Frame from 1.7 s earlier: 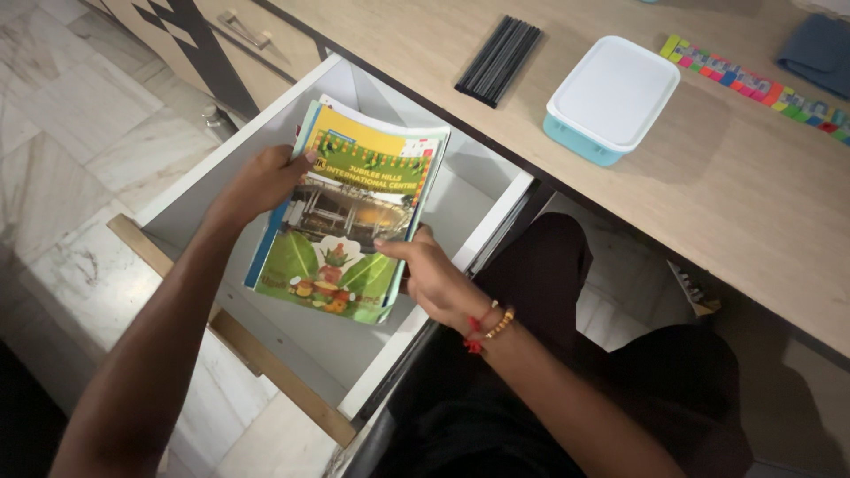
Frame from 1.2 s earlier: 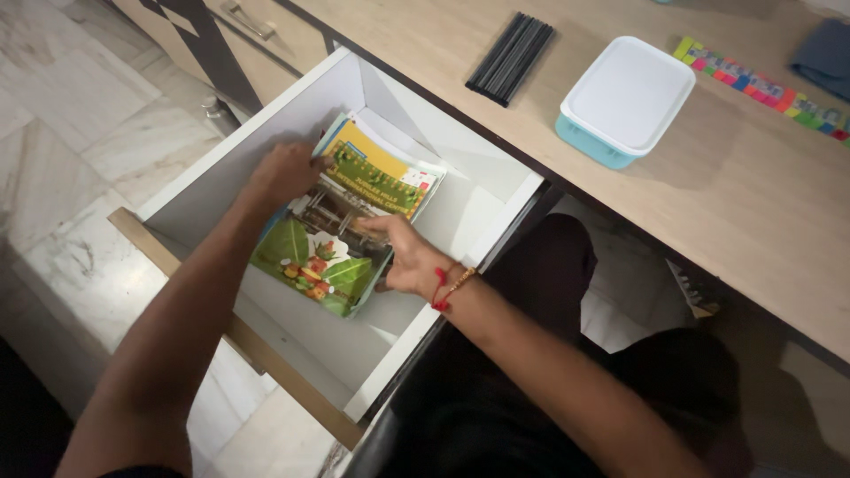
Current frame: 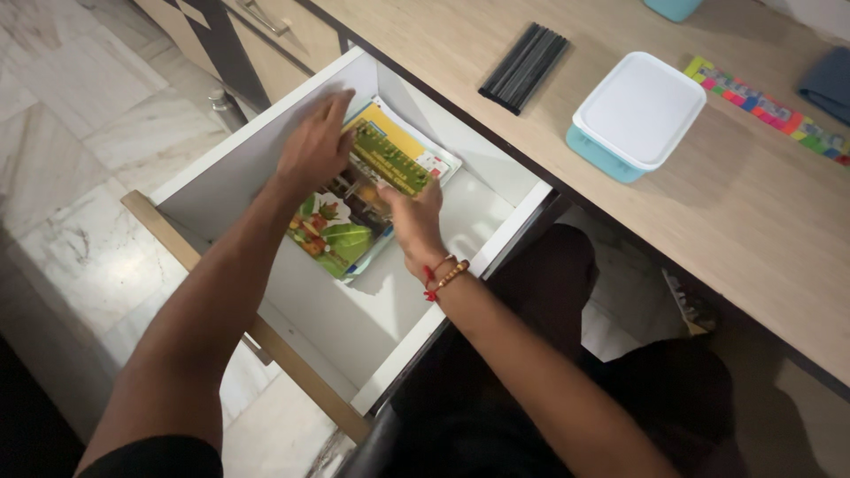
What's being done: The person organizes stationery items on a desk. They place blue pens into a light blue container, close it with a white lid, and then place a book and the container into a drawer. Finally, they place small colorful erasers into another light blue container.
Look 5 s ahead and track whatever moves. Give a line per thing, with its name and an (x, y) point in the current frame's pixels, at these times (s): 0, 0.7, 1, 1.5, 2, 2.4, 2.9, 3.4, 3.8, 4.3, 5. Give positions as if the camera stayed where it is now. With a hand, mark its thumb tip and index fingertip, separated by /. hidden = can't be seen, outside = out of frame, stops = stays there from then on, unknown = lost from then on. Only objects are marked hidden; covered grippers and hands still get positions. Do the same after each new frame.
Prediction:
left hand: (348, 134)/(348, 95) (356, 161)/(349, 128) (352, 162)/(350, 130) (341, 152)/(343, 135) (330, 148)/(331, 143) (332, 149)/(333, 140) (383, 98)/(387, 73) (550, 98)/(562, 60) (621, 109)/(597, 68) (631, 93)/(605, 101) (638, 101)/(614, 108)
right hand: (384, 189)/(398, 176) (336, 297)/(322, 245) (347, 304)/(321, 266) (340, 314)/(321, 282) (330, 309)/(324, 277) (312, 243)/(314, 196) (455, 138)/(468, 92) (687, 122)/(714, 93) (706, 142)/(750, 123) (675, 134)/(682, 141) (685, 131)/(687, 125)

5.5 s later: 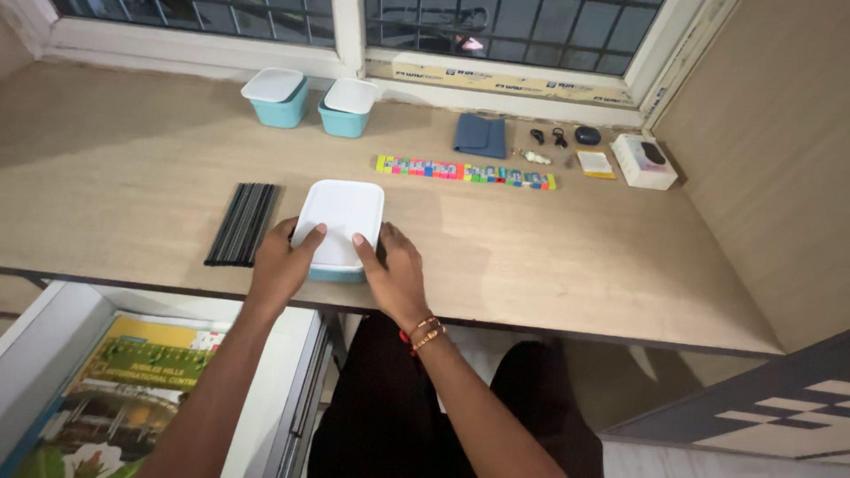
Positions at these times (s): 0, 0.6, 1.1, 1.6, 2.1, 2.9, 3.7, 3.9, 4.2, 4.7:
closed light blue container with white lid: (339, 228) (298, 244) (192, 337) (172, 388) (211, 399) (240, 403) (247, 403) (245, 403) (262, 392) (255, 394)
left hand: (320, 229)/(309, 223) (280, 256)/(265, 237) (158, 354)/(140, 329) (141, 405)/(132, 377) (184, 415)/(177, 391) (214, 430)/(194, 390) (237, 448)/(194, 392) (238, 447)/(202, 389) (239, 435)/(221, 390) outside/(196, 385)
right hand: (356, 239)/(373, 227) (328, 266)/(331, 242) (218, 349)/(255, 305) (161, 415)/(202, 363) (176, 398)/(190, 387) (203, 383)/(199, 391) (174, 395)/(232, 393) (162, 405)/(231, 388) (139, 441)/(214, 366) (224, 448)/(212, 375)

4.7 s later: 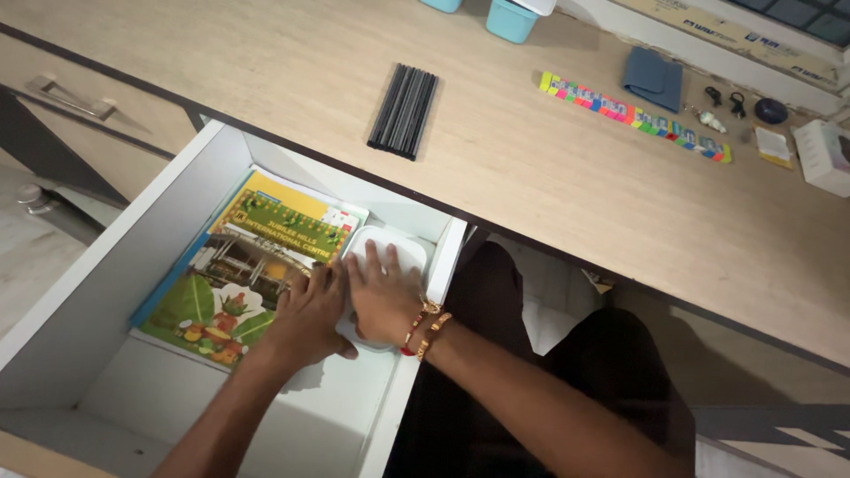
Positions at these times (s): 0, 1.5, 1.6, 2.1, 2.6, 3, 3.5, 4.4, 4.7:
closed light blue container with white lid: (382, 284) (389, 268) (389, 268) (389, 268) (389, 268) (389, 268) (389, 268) (389, 268) hidden
white drawer with wooden front: (239, 323) (239, 323) (239, 323) (239, 323) (239, 323) (239, 323) (269, 342) (302, 247) (305, 229)
left hand: (352, 359)/(336, 260) (332, 299)/(332, 249) (333, 291)/(332, 249) (329, 281)/(328, 241) (283, 315)/(283, 272) (191, 444)/(194, 408) (188, 405)/(178, 414) (274, 321)/(276, 277) (298, 280)/(299, 234)
right hand: (359, 324)/(353, 255) (344, 301)/(350, 238) (348, 290)/(361, 228) (359, 283)/(359, 235) (325, 332)/(311, 304) outside outside (324, 369)/(301, 353) (354, 330)/(327, 309)

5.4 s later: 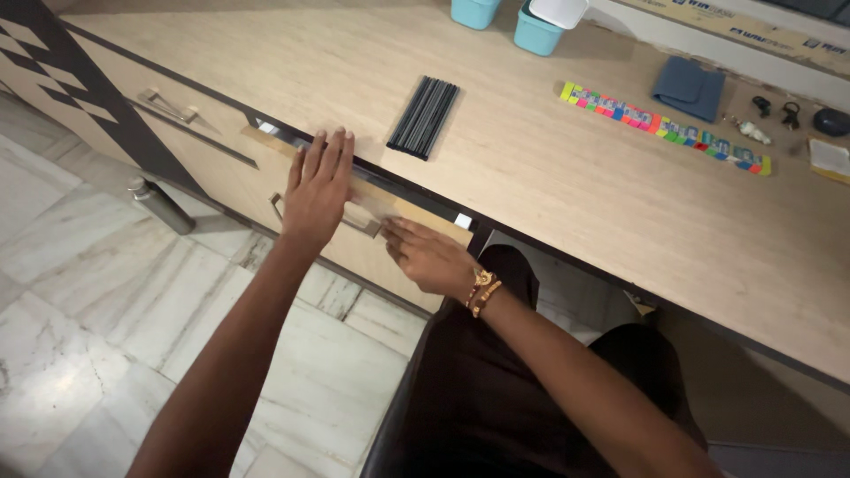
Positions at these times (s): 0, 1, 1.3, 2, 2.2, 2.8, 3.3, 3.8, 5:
small white lid: (559, 9) (559, 9) (559, 9) (559, 9) (559, 9) (559, 9) (559, 9) outside (642, 16)
left hand: (351, 190)/(349, 136) (367, 168)/(361, 135) (387, 118)/(381, 91) (555, 86)/(554, 43) (580, 85)/(585, 43) (578, 24)/outside (593, 30)/outside (578, 21)/outside (644, 42)/(651, 36)
right hand: (400, 257)/(390, 240) (417, 251)/(410, 243) (449, 199)/(446, 177) (603, 104)/(638, 53) (637, 94)/(673, 50) (642, 103)/(675, 62) (640, 107)/(666, 69) (639, 109)/(661, 79) (645, 104)/(663, 77)

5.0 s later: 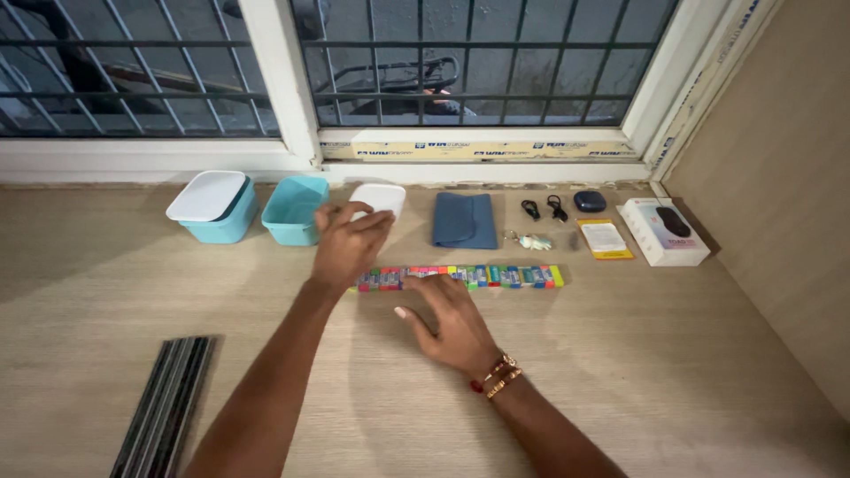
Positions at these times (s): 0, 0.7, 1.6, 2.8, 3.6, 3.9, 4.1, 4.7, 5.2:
small white lid: (377, 203) (392, 216) (386, 218) stops
small light blue container: (295, 210) (295, 210) (300, 208) (272, 254) (286, 246) (292, 258) (300, 265) (309, 270) (318, 275)
left hand: (386, 231)/(390, 223) (395, 232)/(395, 226) (288, 209)/(257, 197) (271, 285)/(240, 256) (227, 243)/(259, 224) (236, 248)/(264, 237) (244, 250)/(274, 240) (254, 249)/(286, 240) (267, 249)/(300, 242)
right hand: (402, 312)/(405, 280) (401, 314)/(403, 280) (404, 308)/(406, 276) (407, 310)/(408, 280) (403, 321)/(402, 289) (421, 301)/(420, 281) (493, 260)/(493, 243) (496, 291)/(498, 256) (484, 290)/(481, 267)

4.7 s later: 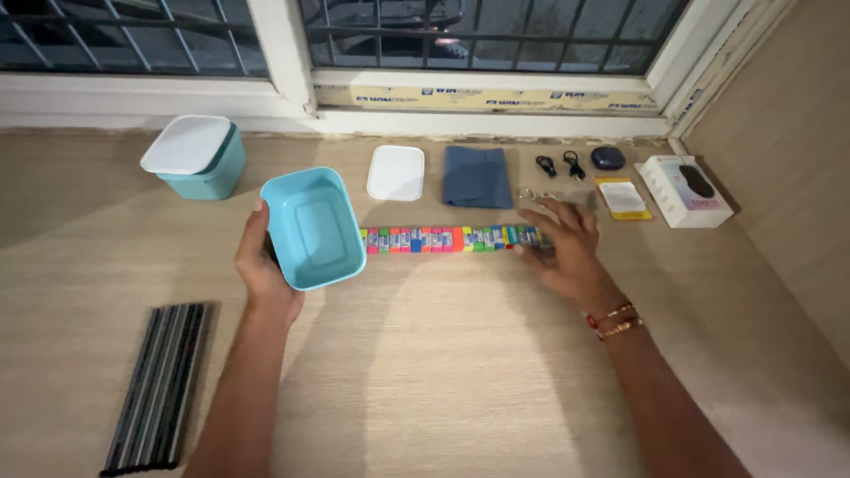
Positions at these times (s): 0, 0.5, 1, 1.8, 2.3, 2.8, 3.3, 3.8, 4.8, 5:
small light blue container: (313, 228) (327, 233) (331, 238) (429, 276) (447, 301) (448, 304) (449, 303) (450, 299) (451, 292) (449, 289)
yellow and teal erasers: (510, 235) (506, 235) (508, 232) (443, 268) (435, 318) (436, 341) (434, 341) (436, 332) stops
yellow, teal and blue erasers: (551, 232) (551, 232) (551, 232) (551, 232) (551, 232) (551, 232) (551, 232) (551, 232) (552, 221) (555, 203)
left hand: (253, 205)/(288, 195) (269, 204)/(305, 196) (277, 210)/(314, 201) (396, 245)/(407, 223) (418, 268)/(435, 247) (418, 268)/(435, 249) (418, 265)/(430, 246) (415, 264)/(435, 246) (413, 258)/(431, 244) (411, 256)/(431, 241)
right hand: (517, 251)/(521, 214) (504, 250)/(501, 226) (508, 246)/(508, 220) (438, 295)/(443, 255) (444, 332)/(452, 318) (452, 338)/(445, 346) (442, 339)/(436, 336) (569, 231)/(570, 200) (562, 242)/(543, 208) (551, 223)/(558, 184)

